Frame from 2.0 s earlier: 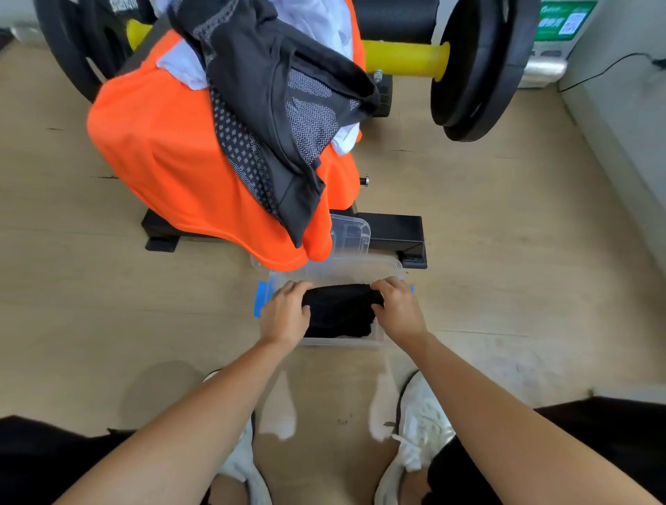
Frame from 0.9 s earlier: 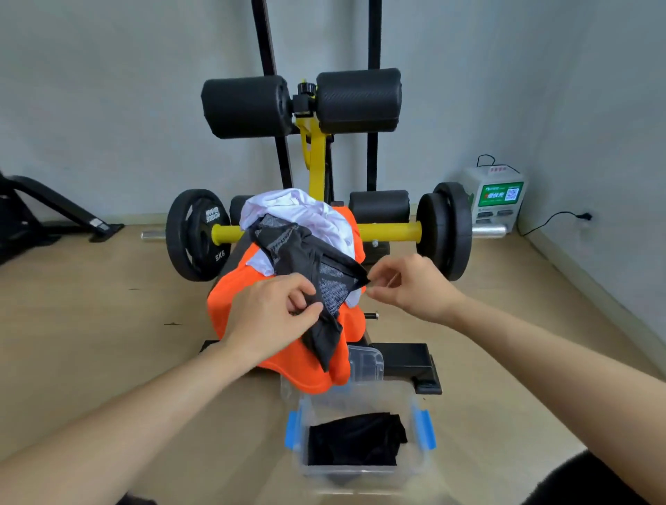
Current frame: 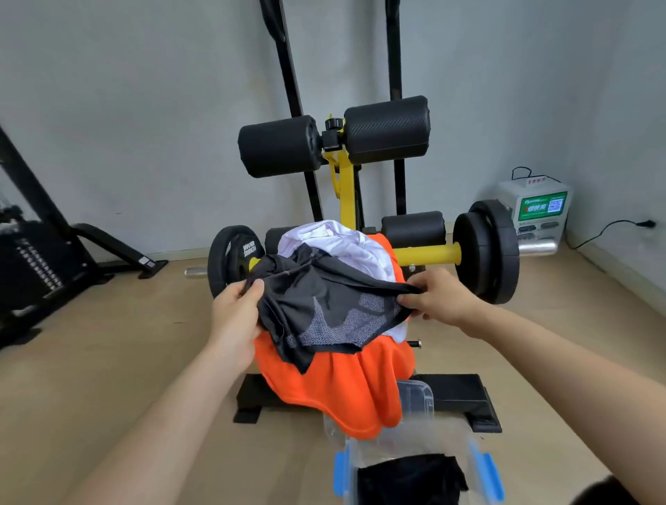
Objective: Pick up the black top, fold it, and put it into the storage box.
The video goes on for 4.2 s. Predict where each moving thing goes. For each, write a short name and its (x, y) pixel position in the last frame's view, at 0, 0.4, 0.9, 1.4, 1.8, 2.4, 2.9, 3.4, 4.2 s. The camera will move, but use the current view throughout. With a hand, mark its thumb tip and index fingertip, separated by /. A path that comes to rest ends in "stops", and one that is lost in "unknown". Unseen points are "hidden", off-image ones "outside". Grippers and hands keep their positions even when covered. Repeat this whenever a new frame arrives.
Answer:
black top with grey pattern: (328, 305) (313, 309) (288, 341) (296, 347) (304, 352) (303, 345) (330, 313) (321, 303) (387, 297)
left hand: (263, 282)/(270, 279) (261, 272)/(272, 272) (264, 302)/(278, 302) (269, 345)/(269, 341) (308, 339)/(320, 334) (305, 291)/(311, 288) (281, 310)/(291, 283) (225, 275)/(241, 266) (367, 323)/(367, 312)
right hand: (403, 302)/(410, 309) (367, 322)/(371, 328) (296, 341)/(284, 296) (331, 370)/(363, 367) (338, 408)/(317, 362) (321, 344)/(321, 299) (353, 221)/(357, 228) (392, 269)/(399, 255) (505, 212)/(494, 201)

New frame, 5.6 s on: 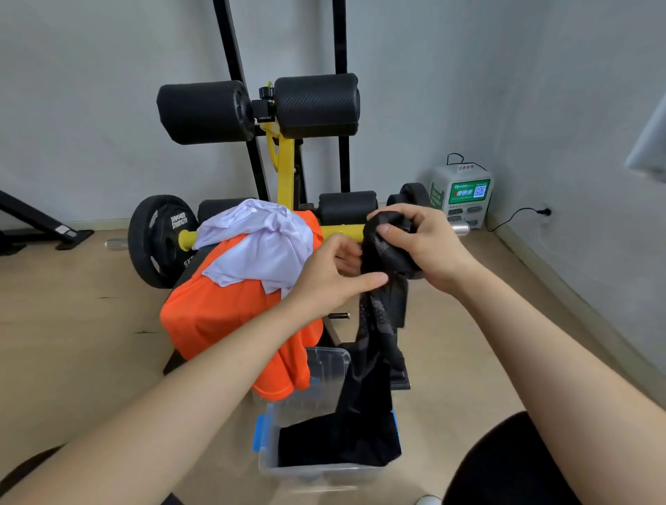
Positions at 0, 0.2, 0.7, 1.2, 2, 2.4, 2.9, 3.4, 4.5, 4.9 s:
black top with grey pattern: (377, 333) (376, 333) (401, 342) (423, 343) (307, 336) (251, 326) (237, 263) (251, 239) (258, 284) (254, 281)
left hand: (387, 282)/(362, 256) (381, 285)/(378, 275) (402, 320)/(379, 289) (379, 314)/(376, 317) (215, 236)/(219, 243) (119, 192)/(124, 203) (134, 136)/(128, 151) (160, 146)/(158, 159) (203, 239)/(194, 246) (235, 298)/(230, 298)
right hand: (382, 230)/(373, 221) (384, 224)/(377, 223) (403, 217)/(401, 219) (430, 222)/(431, 230) (371, 236)/(383, 241) (318, 176)/(318, 182) (290, 125)/(290, 124) (274, 136)/(270, 134) (330, 215)/(324, 216) (302, 264)/(297, 258)

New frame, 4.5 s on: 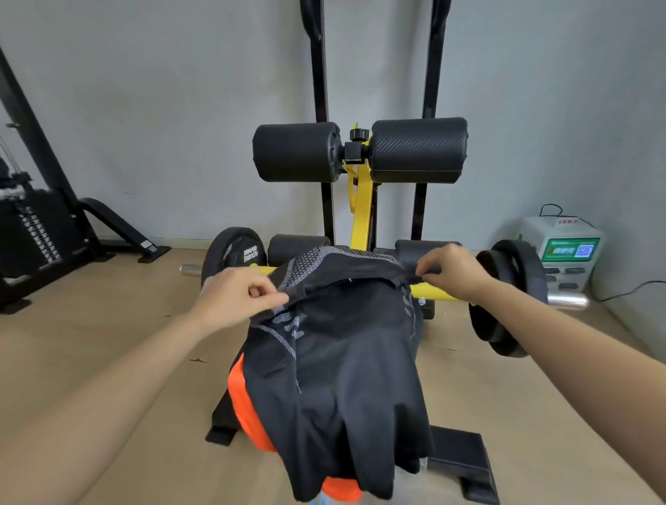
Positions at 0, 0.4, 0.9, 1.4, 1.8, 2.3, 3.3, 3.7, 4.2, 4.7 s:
black top with grey pattern: (338, 354) (344, 362) (332, 368) (327, 369) (320, 381) (328, 385) (328, 367) (330, 370) (321, 345) (350, 346)
left hand: (286, 294)/(274, 300) (320, 383)/(313, 380) (278, 442)/(261, 439) (275, 434)/(268, 444) (250, 443)/(249, 436) (243, 461)/(277, 429) (283, 434)/(260, 420) (307, 435)/(305, 442) (234, 338)/(252, 334) (251, 319)/(261, 325)
right hand: (427, 277)/(419, 278) (400, 344)/(395, 336) (381, 432)/(368, 377) (375, 427)/(367, 378) (349, 454)/(337, 401) outside/(290, 468) (315, 443)/(314, 449) (314, 469)/(320, 443) (382, 411)/(385, 410) (433, 394)/(441, 384)

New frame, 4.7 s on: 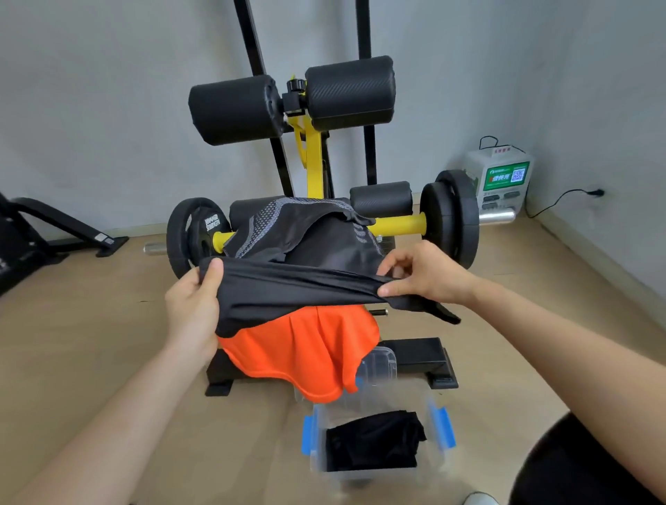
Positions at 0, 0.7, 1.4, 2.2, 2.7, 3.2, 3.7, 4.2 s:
black top with grey pattern: (307, 266) (313, 265) (312, 261) (302, 251) (298, 248) (298, 258) (307, 258) (318, 253)
left hand: (218, 259)/(228, 263) (237, 249)/(233, 275) (235, 243)/(227, 274) (262, 271)/(258, 262) (247, 304)/(255, 300) (237, 304)/(244, 295) (296, 243)/(290, 225) (273, 227)/(278, 214)
right hand: (380, 292)/(386, 284) (390, 294)/(391, 282) (421, 237)/(418, 236) (379, 255)/(373, 240) (376, 266)/(375, 263) (377, 288)/(372, 280) (353, 242)/(352, 229) (374, 209)/(367, 199)

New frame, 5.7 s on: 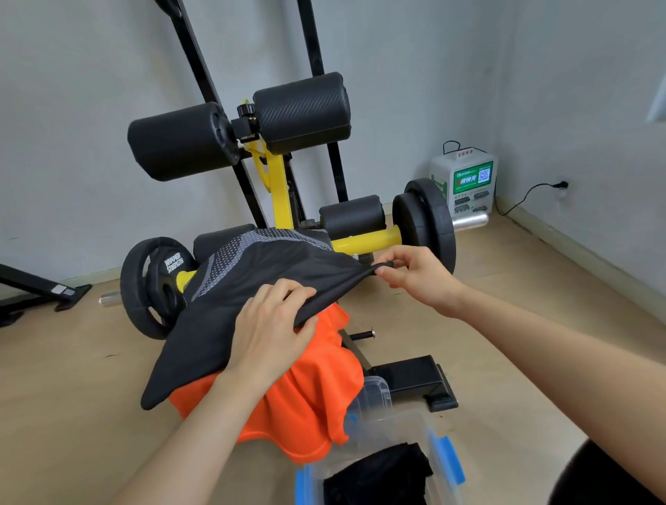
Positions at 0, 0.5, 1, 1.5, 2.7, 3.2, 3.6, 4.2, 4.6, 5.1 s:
black top with grey pattern: (260, 286) (261, 278) (283, 292) (289, 263) (239, 285) (232, 288) (256, 279) (258, 277) stops
left hand: (313, 319)/(311, 295) (252, 326)/(253, 318) (226, 323)/(228, 314) (235, 232)/(234, 232) (162, 296)/(164, 308) (179, 298)/(182, 288) (227, 317)/(224, 293) (314, 299)/(314, 266) (331, 319)/(338, 286) (332, 315)/(336, 281)
right hand: (379, 270)/(376, 273) (372, 247)/(371, 251) (371, 252)/(377, 263) (363, 220)/(362, 217) (239, 313)/(227, 278) (262, 300)/(261, 283) (315, 274)/(304, 267) (343, 314)/(350, 279) (372, 271)/(362, 268) (359, 249)/(366, 239)

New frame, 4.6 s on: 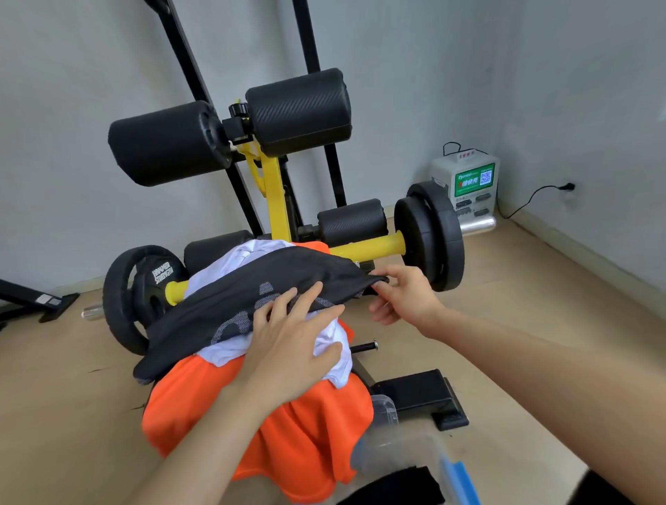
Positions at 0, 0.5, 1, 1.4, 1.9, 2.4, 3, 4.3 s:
black top with grey pattern: (260, 297) (258, 294) (226, 298) (233, 301) (233, 298) (219, 300) (196, 286) (254, 292)
left hand: (336, 343)/(342, 302) (337, 339)/(340, 298) (280, 274)/(277, 264) (272, 300)/(249, 257) (261, 311)/(276, 274) (193, 310)/(183, 281) (169, 294)/(154, 263) (252, 314)/(242, 287)
right hand: (378, 284)/(368, 280) (365, 260)/(373, 250) (313, 298)/(292, 266) (313, 293)/(291, 257) (298, 308)/(287, 275) (266, 283)/(271, 264) (244, 257)/(227, 237) (292, 286)/(307, 289)

